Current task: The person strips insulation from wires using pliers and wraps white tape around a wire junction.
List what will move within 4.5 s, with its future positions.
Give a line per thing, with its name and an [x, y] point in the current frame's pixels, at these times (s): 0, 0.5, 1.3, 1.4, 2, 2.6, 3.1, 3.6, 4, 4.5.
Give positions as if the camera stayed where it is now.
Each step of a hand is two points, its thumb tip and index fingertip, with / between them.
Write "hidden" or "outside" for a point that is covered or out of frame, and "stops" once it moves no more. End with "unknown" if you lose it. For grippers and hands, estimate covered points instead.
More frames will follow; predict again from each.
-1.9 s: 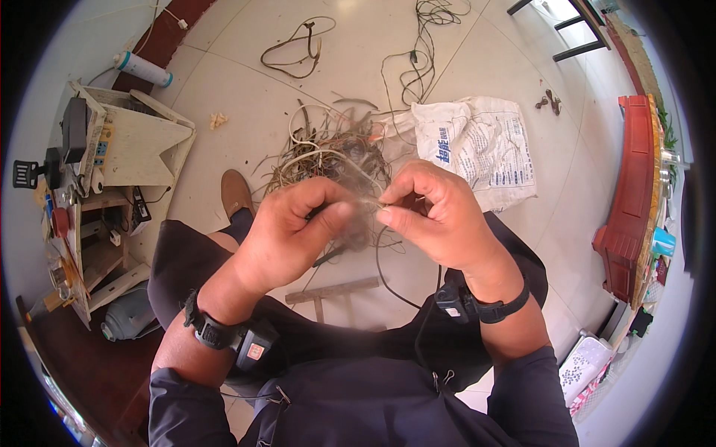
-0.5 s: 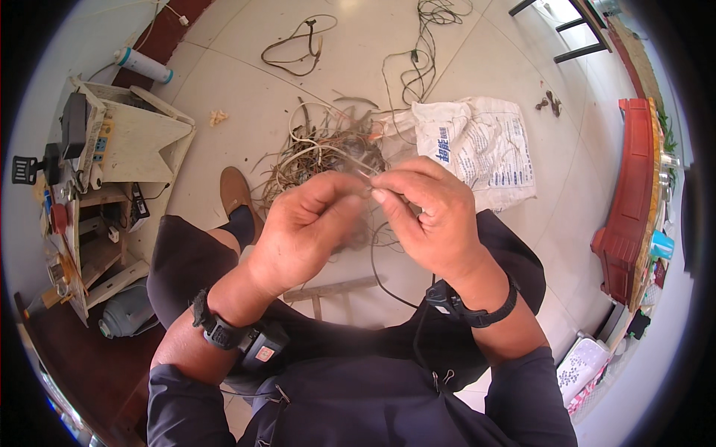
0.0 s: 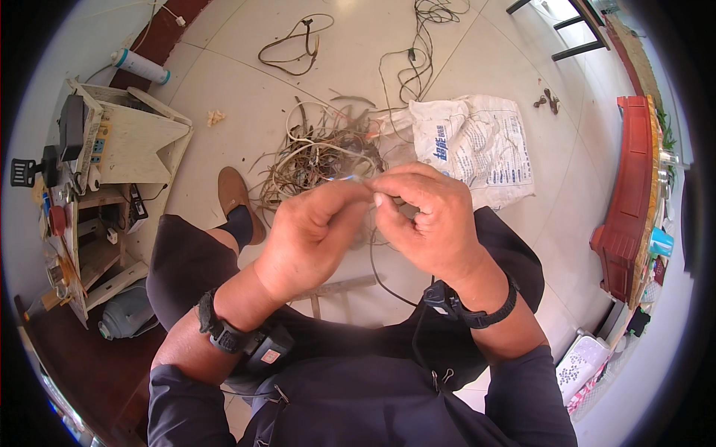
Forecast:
gray-white sheathed cable with blue inner wire: [367, 187] [366, 188] [369, 190] [370, 192] [381, 195] [374, 207] [372, 209] [363, 181] [371, 177] [409, 161]
left hand: [361, 207]/[365, 201] [358, 209]/[366, 207] [362, 209]/[368, 209] [362, 210]/[368, 210] [366, 220]/[369, 220] [363, 221]/[364, 220] [353, 218]/[354, 210] [327, 175]/[327, 175] [292, 130]/[292, 125] [370, 204]/[364, 193]
right hand: [381, 199]/[381, 186] [384, 201]/[382, 190] [389, 202]/[386, 190] [389, 204]/[389, 195] [409, 186]/[422, 184] [388, 213]/[386, 201] [388, 226]/[387, 214] [383, 202]/[379, 186] [379, 193]/[373, 200] [415, 145]/[399, 144]

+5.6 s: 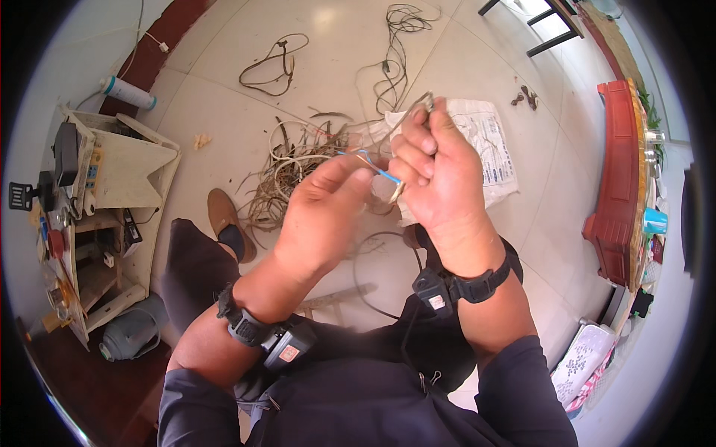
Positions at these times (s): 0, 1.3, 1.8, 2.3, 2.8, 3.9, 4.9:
gray-white sheathed cable with blue inner wire: [405, 168] [356, 133] [367, 147] [361, 125] [382, 127] [420, 134] [405, 147]
left hand: [370, 175]/[383, 169] [287, 96]/[291, 97] [301, 103]/[307, 109] [350, 129]/[354, 136] [327, 111]/[345, 109] [409, 144]/[425, 134] [409, 146]/[423, 149]
right hand: [441, 102]/[423, 121] [367, 137]/[364, 150] [383, 141]/[363, 157] [378, 124]/[365, 128] [411, 104]/[400, 98] [429, 92]/[416, 101] [420, 104]/[412, 105]

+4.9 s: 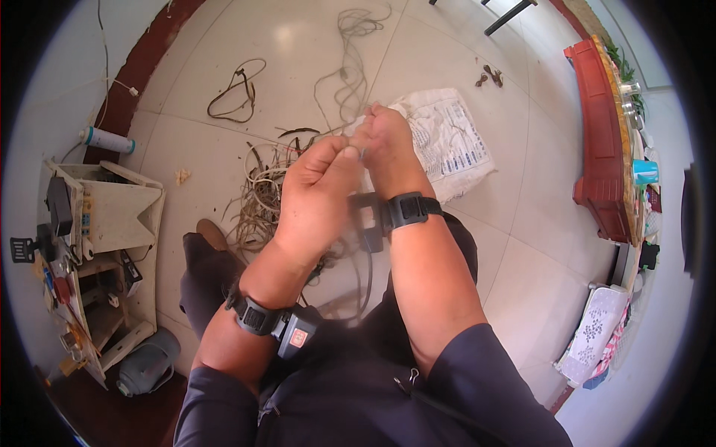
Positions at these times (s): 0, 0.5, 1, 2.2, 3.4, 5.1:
gray-white sheathed cable with blue inner wire: [358, 149] [354, 162] [329, 162] [331, 178] [340, 284] [330, 223]
left hand: [351, 148]/[366, 148] [335, 156]/[352, 158] [273, 138]/[293, 134] [277, 138]/[294, 143] [319, 277]/[337, 279] [277, 224]/[286, 218]
right hand: [372, 104]/[364, 107] [372, 109]/[367, 114] [369, 87]/[348, 94] [376, 93]/[366, 119] [360, 243]/[377, 277] [346, 180]/[325, 185]

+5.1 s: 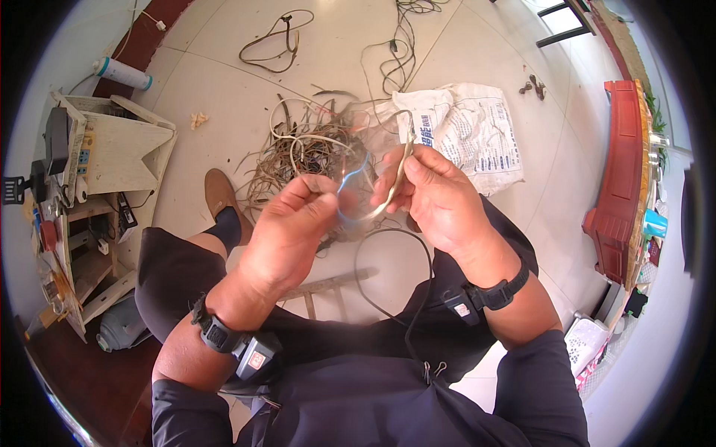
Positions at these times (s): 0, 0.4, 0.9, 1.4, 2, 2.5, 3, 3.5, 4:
gray-white sheathed cable with blue inner wire: [384, 203] [382, 205] [371, 197] [371, 198] [370, 198] [368, 196] [374, 194] [370, 204] [364, 204]
left hand: [320, 192]/[331, 187] [365, 229]/[370, 214] [352, 221]/[349, 209] [354, 222]/[353, 213] [356, 223]/[355, 211] [356, 204]/[342, 176] [331, 188]/[336, 184] [311, 169]/[325, 164] [344, 196]/[347, 162]
right hand: [414, 160]/[387, 159] [415, 154]/[386, 152] [390, 175]/[384, 156] [387, 182]/[375, 155] [382, 186]/[369, 158] [373, 201]/[374, 208] [382, 191]/[378, 213] [382, 204]/[381, 228] [376, 208]/[373, 224]

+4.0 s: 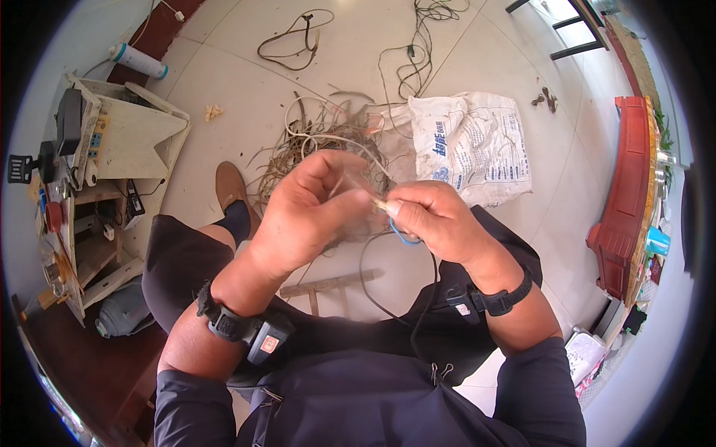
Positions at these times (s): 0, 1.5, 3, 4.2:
gray-white sheathed cable with blue inner wire: [381, 206] [374, 191] [379, 209] [383, 221]
left hand: [362, 196]/[366, 162] [357, 191]/[359, 177] [358, 206]/[360, 192] [370, 218]/[362, 225]
right hand: [393, 209]/[389, 225] [383, 200]/[393, 195] [393, 200]/[398, 207] [392, 219]/[399, 212]

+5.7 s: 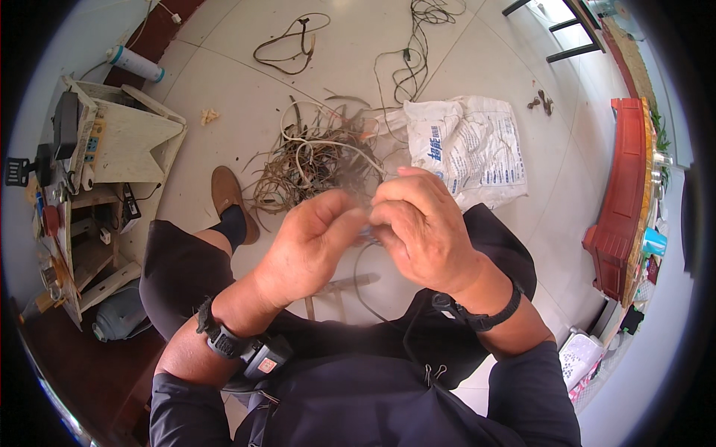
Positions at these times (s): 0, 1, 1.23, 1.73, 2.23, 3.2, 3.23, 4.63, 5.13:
gray-white sheathed cable with blue inner wire: [368, 229] [382, 238] [382, 238] [388, 222] [390, 226] [384, 225] [384, 225] [383, 251] [391, 244]
left hand: [360, 217]/[363, 223] [374, 236]/[367, 242] [373, 251]/[371, 240] [365, 238]/[361, 227] [375, 240]/[364, 236] [364, 218]/[359, 234] [364, 219]/[360, 233] [373, 246]/[378, 241] [378, 244]/[378, 251]
right hand: [382, 226]/[383, 218] [395, 229]/[390, 227] [391, 223]/[385, 223] [383, 232]/[393, 219] [387, 237]/[388, 224] [387, 236]/[396, 222] [388, 235]/[396, 222] [396, 241]/[395, 253] [406, 230]/[407, 241]

